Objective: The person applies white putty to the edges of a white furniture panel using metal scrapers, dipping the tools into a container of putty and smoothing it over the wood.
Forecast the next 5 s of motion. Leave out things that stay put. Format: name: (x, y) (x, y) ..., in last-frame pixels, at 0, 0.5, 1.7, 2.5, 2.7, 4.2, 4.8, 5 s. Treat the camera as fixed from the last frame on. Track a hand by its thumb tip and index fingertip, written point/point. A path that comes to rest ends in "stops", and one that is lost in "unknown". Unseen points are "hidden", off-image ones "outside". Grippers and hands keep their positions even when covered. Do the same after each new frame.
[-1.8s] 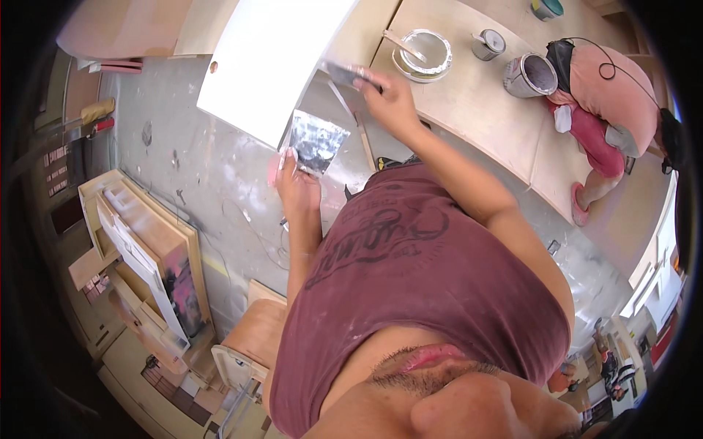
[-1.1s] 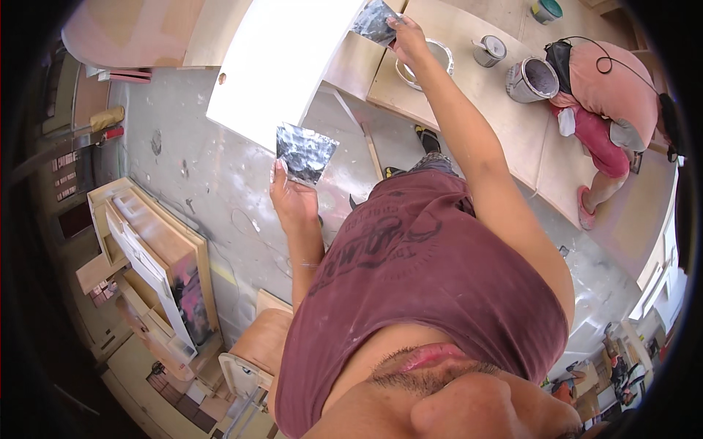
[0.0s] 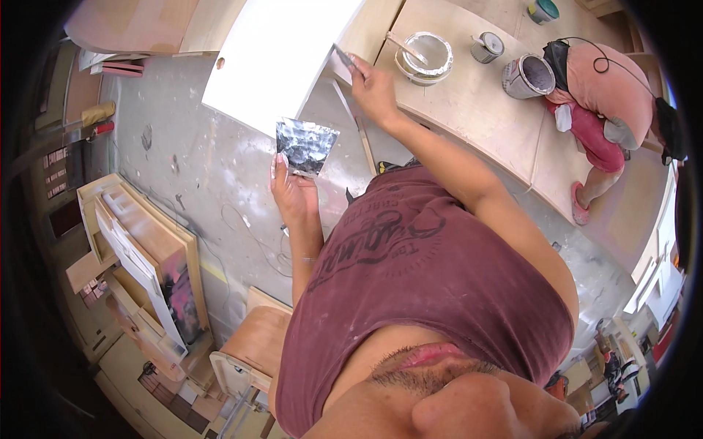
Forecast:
putty-smeared metal scraper: (304, 146) (302, 145) (298, 169) (307, 172) (306, 174) (291, 162) (282, 179) (287, 176)
putty-smeared metal scraper: (347, 61) (350, 134) (353, 44) (376, 21) (359, 33) (332, 156) (378, 12) (352, 50)
left hand: (278, 157)/(284, 147) (276, 160)/(280, 150) (270, 176)/(276, 167) (277, 182)/(283, 174) (278, 184)/(283, 176) (269, 170)/(277, 159) (258, 188)/(264, 176) (265, 188)/(271, 178)
right hand: (352, 69)/(351, 58) (358, 130)/(348, 123) (359, 58)/(358, 44) (383, 18)/(379, 6) (369, 41)/(367, 30) (346, 153)/(330, 144) (384, 17)/(381, 6) (360, 60)/(356, 48)

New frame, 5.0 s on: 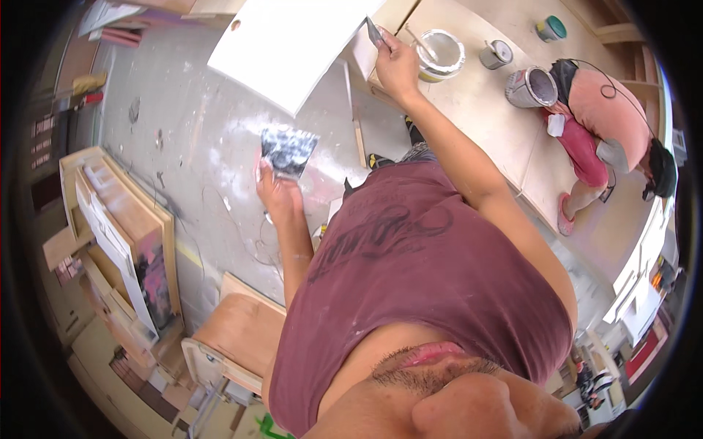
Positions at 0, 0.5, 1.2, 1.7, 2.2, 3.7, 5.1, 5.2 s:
putty-smeared metal scraper: (287, 151) (305, 141) (329, 111) (304, 116) (297, 107) (283, 127) (289, 137) (289, 137)
putty-smeared metal scraper: (375, 33) (325, 111) (360, 80) (433, 35) (451, 65) (386, 106) (407, 85) (397, 97)
left hand: (262, 161)/(269, 152) (277, 152)/(285, 143) (299, 119)/(303, 108) (270, 129)/(279, 119) (264, 111)/(275, 100) (260, 122)/(273, 114) (267, 129)/(282, 124) (269, 129)/(282, 124)
right hand: (381, 43)/(378, 32) (339, 114)/(328, 100) (360, 68)/(354, 61) (444, 39)/(446, 31) (460, 67)/(465, 59) (390, 120)/(389, 105) (411, 96)/(411, 83) (399, 110)/(399, 96)

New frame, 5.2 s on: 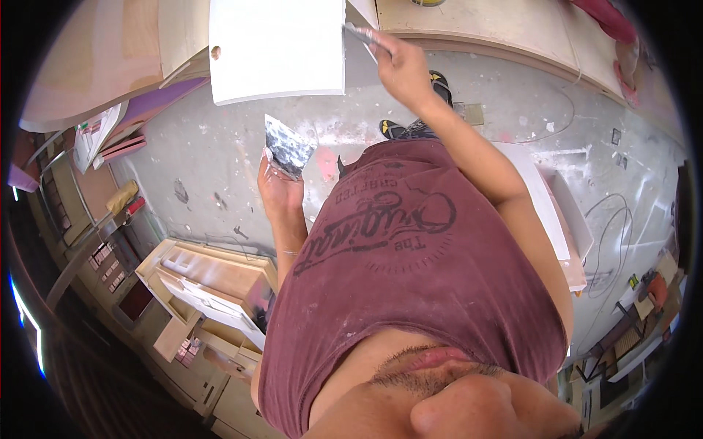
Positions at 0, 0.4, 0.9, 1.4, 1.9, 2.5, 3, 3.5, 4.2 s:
putty-smeared metal scraper: (288, 147) (291, 143) (292, 144) (290, 145) (324, 124) (305, 147) (303, 170) (274, 168) (248, 125)
putty-smeared metal scraper: (362, 36) (360, 94) (387, 7) (377, 47) (370, 87) (373, 131) (332, 130) (325, 124) (281, 104)
left hand: (263, 153)/(272, 140) (265, 148)/(277, 135) (267, 148)/(278, 136) (266, 150)/(275, 137) (299, 132)/(299, 119) (283, 164)/(287, 151) (286, 190)/(288, 176) (261, 186)/(261, 177) (232, 136)/(237, 128)
right hand: (376, 48)/(365, 34) (382, 106)/(364, 91) (399, 5)/outside (386, 50)/(387, 34) (384, 93)/(382, 71) (380, 127)/(380, 114) (335, 124)/(335, 105) (323, 124)/(323, 95) (281, 104)/(285, 85)

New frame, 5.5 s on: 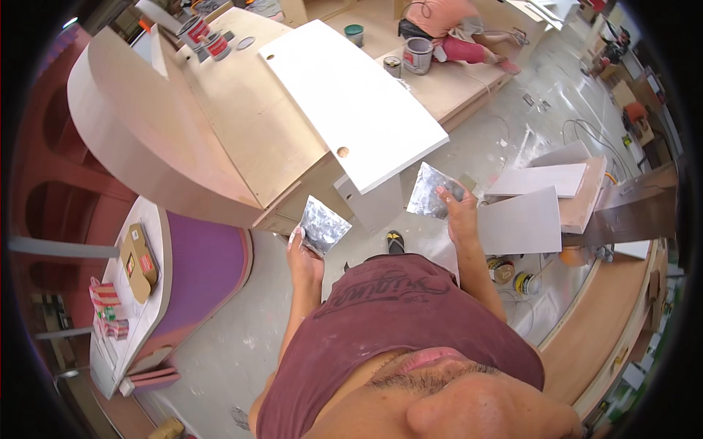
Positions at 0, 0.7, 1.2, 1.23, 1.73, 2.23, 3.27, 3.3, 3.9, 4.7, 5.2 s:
putty-smeared metal scraper: (434, 192) (428, 192) (427, 193) (427, 193) (426, 194) (426, 195) (448, 151) (451, 149) (432, 142) (435, 141) (439, 140)
right hand: (440, 188)/(439, 180) (430, 188)/(429, 180) (428, 191)/(428, 181) (429, 190)/(429, 181) (429, 189)/(428, 181) (430, 191)/(432, 182) (451, 159)/(454, 151) (453, 153)/(456, 146) (435, 157)/(433, 144) (440, 159)/(438, 143) (443, 154)/(442, 139)

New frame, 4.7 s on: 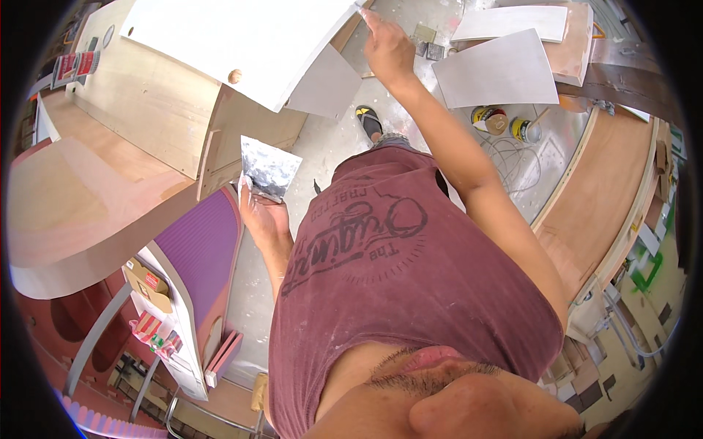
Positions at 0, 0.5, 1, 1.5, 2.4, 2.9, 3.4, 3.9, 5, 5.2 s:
putty-smeared metal scraper: (268, 168) (269, 169) (271, 165) (291, 134) (296, 149) (278, 158) (278, 156) (273, 160) (277, 152) (279, 145)
putty-smeared metal scraper: (361, 10) (366, 8) (349, 49) (329, 106) (374, 32) (339, 42) (326, 54) hidden (313, 100) (314, 128)
left hand: (244, 178)/(249, 164) (244, 180)/(249, 164) (247, 176)/(253, 160) (269, 141)/(269, 130) (270, 157)/(272, 144) (254, 171)/(259, 158) (251, 166)/(257, 155) (247, 172)/(253, 159) (253, 167)/(258, 154) (258, 159)/(262, 145)
right hand: (377, 29)/(366, 12) (379, 23)/(371, 5) (373, 22)/(365, 8) (332, 105)/(322, 89) (376, 34)/(371, 21) (353, 59)/(340, 42) (346, 66)/(334, 50) (381, 16)/(376, 1) (315, 105)/(308, 85) (314, 127)/(308, 113)

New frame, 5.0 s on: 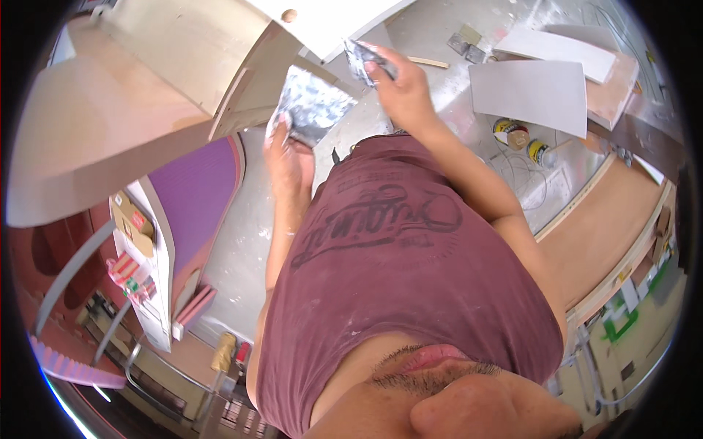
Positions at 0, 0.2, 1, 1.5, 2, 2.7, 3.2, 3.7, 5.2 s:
putty-smeared metal scraper: (312, 105) (318, 97) (305, 122) (301, 125) (299, 125) (287, 133) (279, 151) (279, 161) (278, 152)
putty-smeared metal scraper: (367, 63) (362, 91) (423, 36) (378, 33) (361, 47) (337, 57) (360, 38) (418, 11) (321, 147)
left hand: (283, 115)/(290, 102) (292, 106)/(299, 94) (278, 132)/(282, 117) (272, 132)/(281, 120) (269, 132)/(279, 120) (264, 145)/(272, 134) (258, 160)/(266, 149) (257, 174)/(263, 162) (261, 162)/(260, 151)
right hand: (368, 68)/(366, 47) (364, 89)/(359, 74) (425, 35)/(426, 25) (385, 53)/(382, 37) (370, 68)/(365, 52) (358, 82)/(350, 62) (363, 54)/(358, 35) outside (325, 136)/(323, 124)

